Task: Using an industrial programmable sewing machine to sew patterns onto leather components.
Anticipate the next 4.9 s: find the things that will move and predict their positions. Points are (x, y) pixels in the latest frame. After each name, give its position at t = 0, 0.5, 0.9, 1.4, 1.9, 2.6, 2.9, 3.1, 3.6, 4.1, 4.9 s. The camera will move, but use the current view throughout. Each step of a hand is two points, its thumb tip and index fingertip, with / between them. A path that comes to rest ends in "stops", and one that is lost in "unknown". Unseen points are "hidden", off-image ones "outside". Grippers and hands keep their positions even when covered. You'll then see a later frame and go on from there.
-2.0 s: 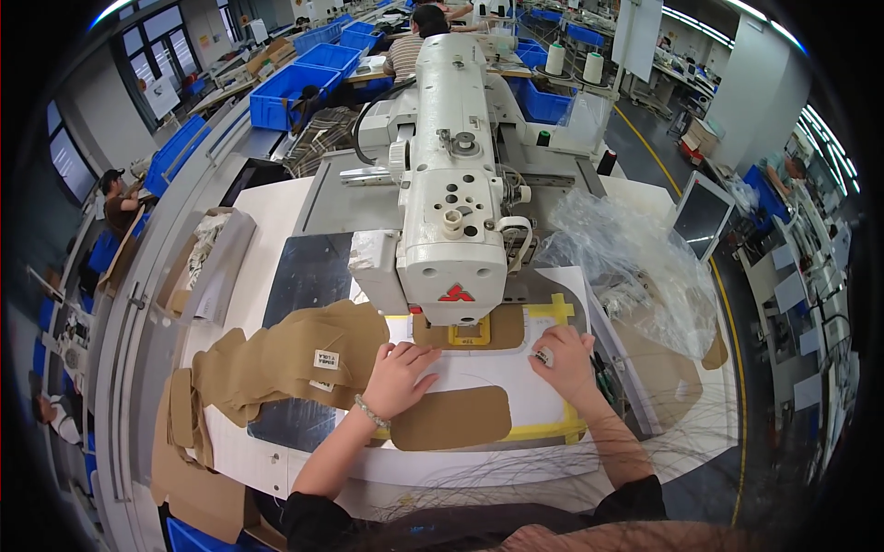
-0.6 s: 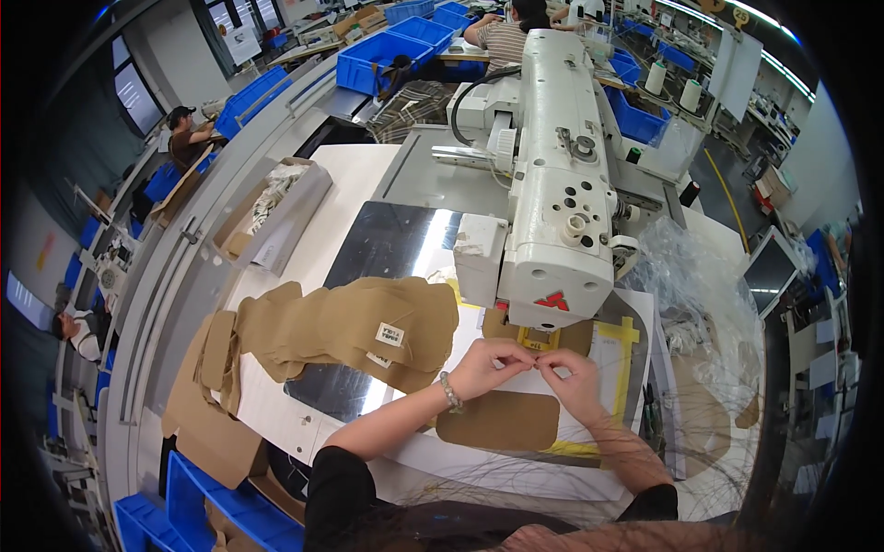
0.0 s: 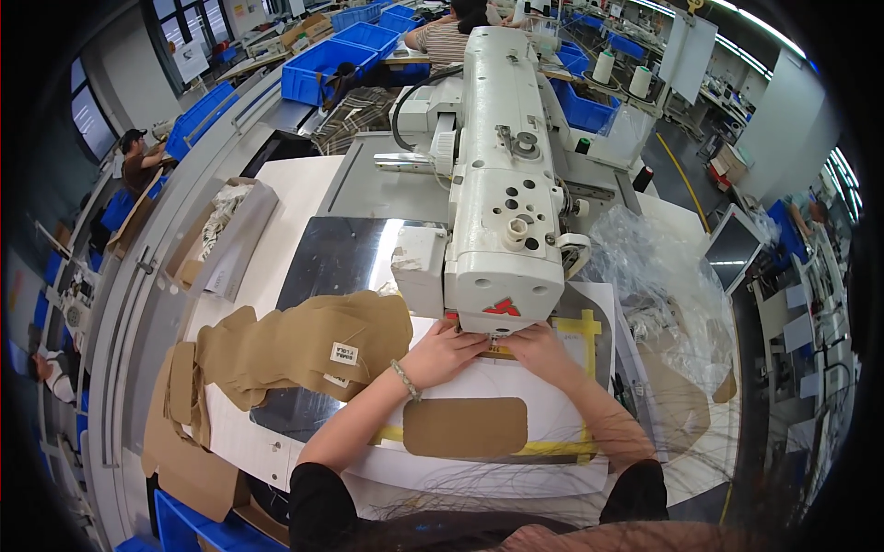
left hand: (472, 360)/(488, 344) (472, 361)/(484, 343) (460, 361)/(473, 340) (457, 361)/(467, 341) (451, 360)/(459, 340) (440, 357)/(446, 343) (460, 363)/(475, 341) (466, 360)/(481, 336) (466, 362)/(478, 340) (465, 361)/(477, 341) (440, 342)/(451, 324)
right hand: (511, 347)/(503, 343) (508, 349)/(497, 344) (512, 357)/(495, 342) (512, 357)/(496, 345) (511, 360)/(493, 344) (513, 357)/(498, 334) (515, 362)/(507, 344) (510, 367)/(503, 351) (500, 374)/(497, 359) (502, 371)/(494, 356) (531, 358)/(526, 350)

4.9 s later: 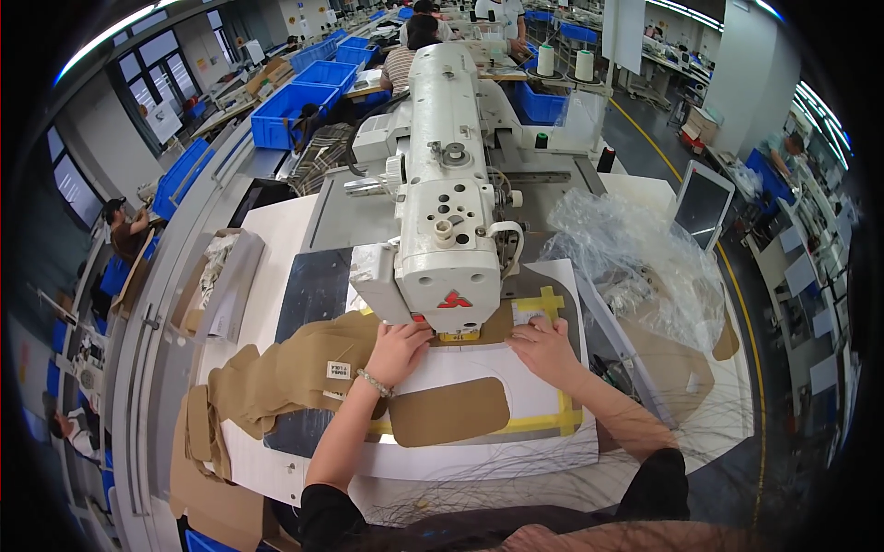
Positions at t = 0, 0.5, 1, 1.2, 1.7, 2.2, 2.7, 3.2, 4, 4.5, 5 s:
tan rounded fabric panel: (460, 330) (474, 333) (472, 333) (474, 333) (473, 332) (478, 357) (466, 361) (461, 361) (462, 349) (474, 351) (473, 358)
small white printed label: hidden (474, 333) (473, 333) (475, 333) (475, 333) (485, 368) (473, 369) (471, 368) hidden hidden hidden
green-handled thread snips: (608, 373) hidden hidden hidden hidden hidden (612, 375) (576, 364) (527, 331) (533, 335) (532, 339)
left hand: (428, 350)/(436, 332) (431, 352)/(429, 343) (432, 335)/(437, 331) (433, 342)/(437, 332) (438, 349)/(443, 342) (438, 384)/(444, 379) (437, 381)/(442, 375) (435, 371)/(437, 367) (432, 355)/(429, 350) (470, 352)/(465, 357) (464, 373)/(466, 365)
right hand: (517, 351)/(511, 344) (523, 347)/(517, 343) (515, 343)/(519, 336) (516, 351)/(514, 344) (523, 343)/(516, 341) (537, 383)/(531, 375) (613, 389)/(624, 380) (579, 371)/(578, 359) (510, 336)/(526, 346) (514, 342)/(524, 348) (521, 345)/(519, 329)

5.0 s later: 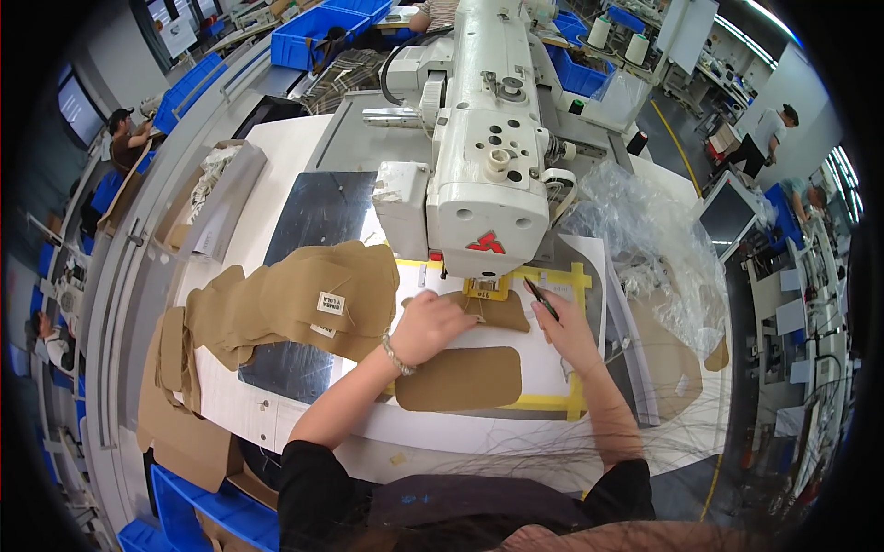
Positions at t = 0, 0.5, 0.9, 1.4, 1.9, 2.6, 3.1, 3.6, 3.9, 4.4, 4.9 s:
tan rounded fabric panel: (483, 310) (438, 359) (435, 359) (331, 270) (300, 302) stops
small white printed label: hidden (436, 369) (431, 368) (346, 272) (295, 308) stops
green-handled thread snips: (543, 302) (502, 314) (478, 312) (576, 320) (579, 345) (586, 349) stops
left hand: (463, 325)/(468, 316) (432, 394)/(441, 382) (429, 388)/(434, 377) (330, 280)/(330, 270) (291, 344)/(296, 322) (486, 340)/(511, 332) (477, 325)/(496, 313) (467, 347)/(485, 308) (467, 347)/(480, 302) unknown
right hand: (528, 306)/(528, 289) (507, 319)/(492, 293) (487, 324)/(473, 300) (571, 330)/(578, 303) (577, 337)/(584, 316) (519, 325)/(520, 326) (511, 322)/(509, 306) (501, 329)/(499, 306) (504, 324)/(499, 304) stops

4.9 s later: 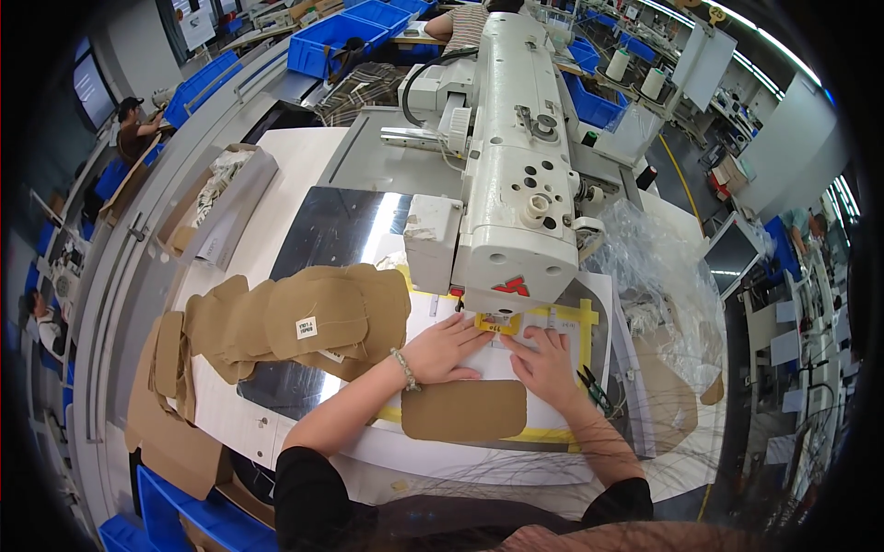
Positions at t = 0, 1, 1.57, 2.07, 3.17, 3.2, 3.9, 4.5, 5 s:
left hand: (478, 378)/(490, 332) (474, 375)/(486, 333) (471, 375)/(485, 332) (461, 378)/(476, 341) (471, 381)/(488, 327) (471, 381)/(488, 327) (470, 396)/(475, 383) (469, 400)/(485, 383) (468, 401)/(483, 383)
right hand: (515, 360)/(506, 339) (512, 373)/(505, 340) (510, 369)/(503, 337) (524, 380)/(521, 354) (505, 370)/(496, 339) (505, 370)/(497, 339) (513, 403)/(516, 389) (511, 408)/(508, 387) unknown

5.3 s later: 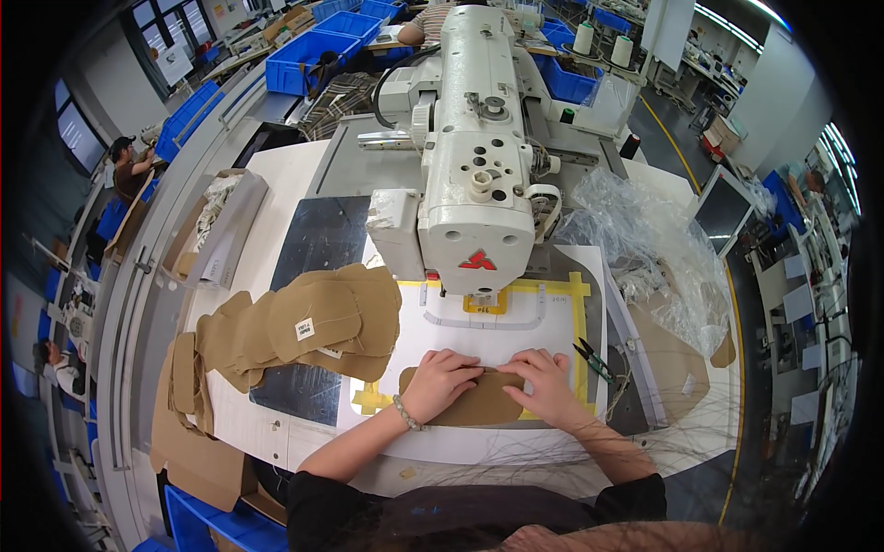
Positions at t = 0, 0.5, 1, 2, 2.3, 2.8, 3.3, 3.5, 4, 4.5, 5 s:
tan rounded fabric panel: (464, 396) (465, 395) (464, 386) (483, 302) stops
left hand: (471, 386)/(479, 371) (451, 398)/(447, 357) (418, 395)/(429, 384) (432, 292)/(434, 286) (432, 295)/(434, 290) (434, 306)/(432, 293) (452, 355)/(452, 313) stops
right hand: (508, 393)/(504, 374) (508, 405)/(512, 385) (515, 398)/(501, 379) (530, 293)/(522, 283) (532, 297)/(523, 285) (532, 305)/(528, 288) (532, 347)/(535, 322) stops

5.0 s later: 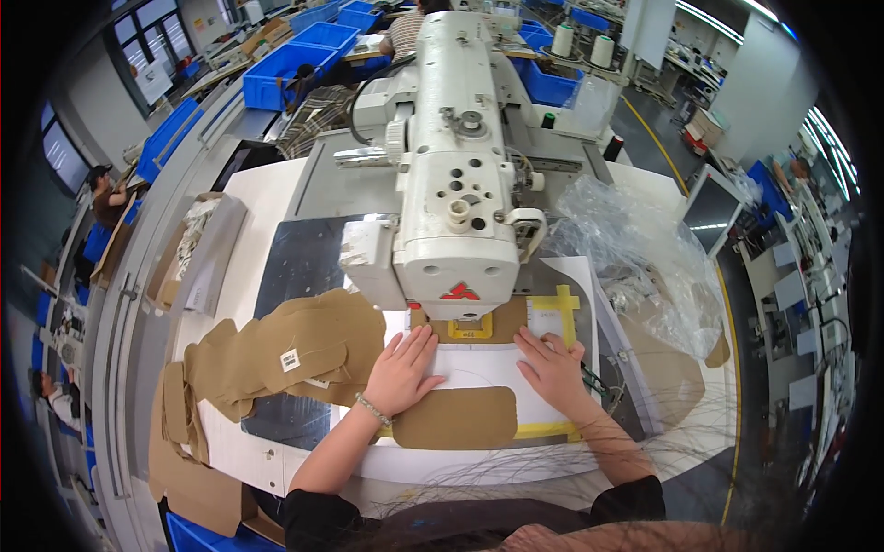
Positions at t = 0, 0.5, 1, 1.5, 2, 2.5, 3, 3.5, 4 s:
small white printed label: hidden hidden (645, 301) (485, 373) (482, 363) (472, 328) stops
left hand: (443, 379)/(433, 337) (436, 376)/(429, 336) (436, 375)/(430, 337) (483, 381)/(484, 348) (470, 370)/(477, 354) (456, 348)/(465, 336) (457, 354)/(465, 328) stops
right hand: (525, 364)/(524, 338) (652, 308)/(656, 306) (648, 293)/(652, 288) (497, 376)/(496, 361) (496, 368)/(490, 357) (488, 333)/(483, 329) (491, 333)/(481, 327) (504, 339)/(485, 325) (493, 340)/(476, 326)

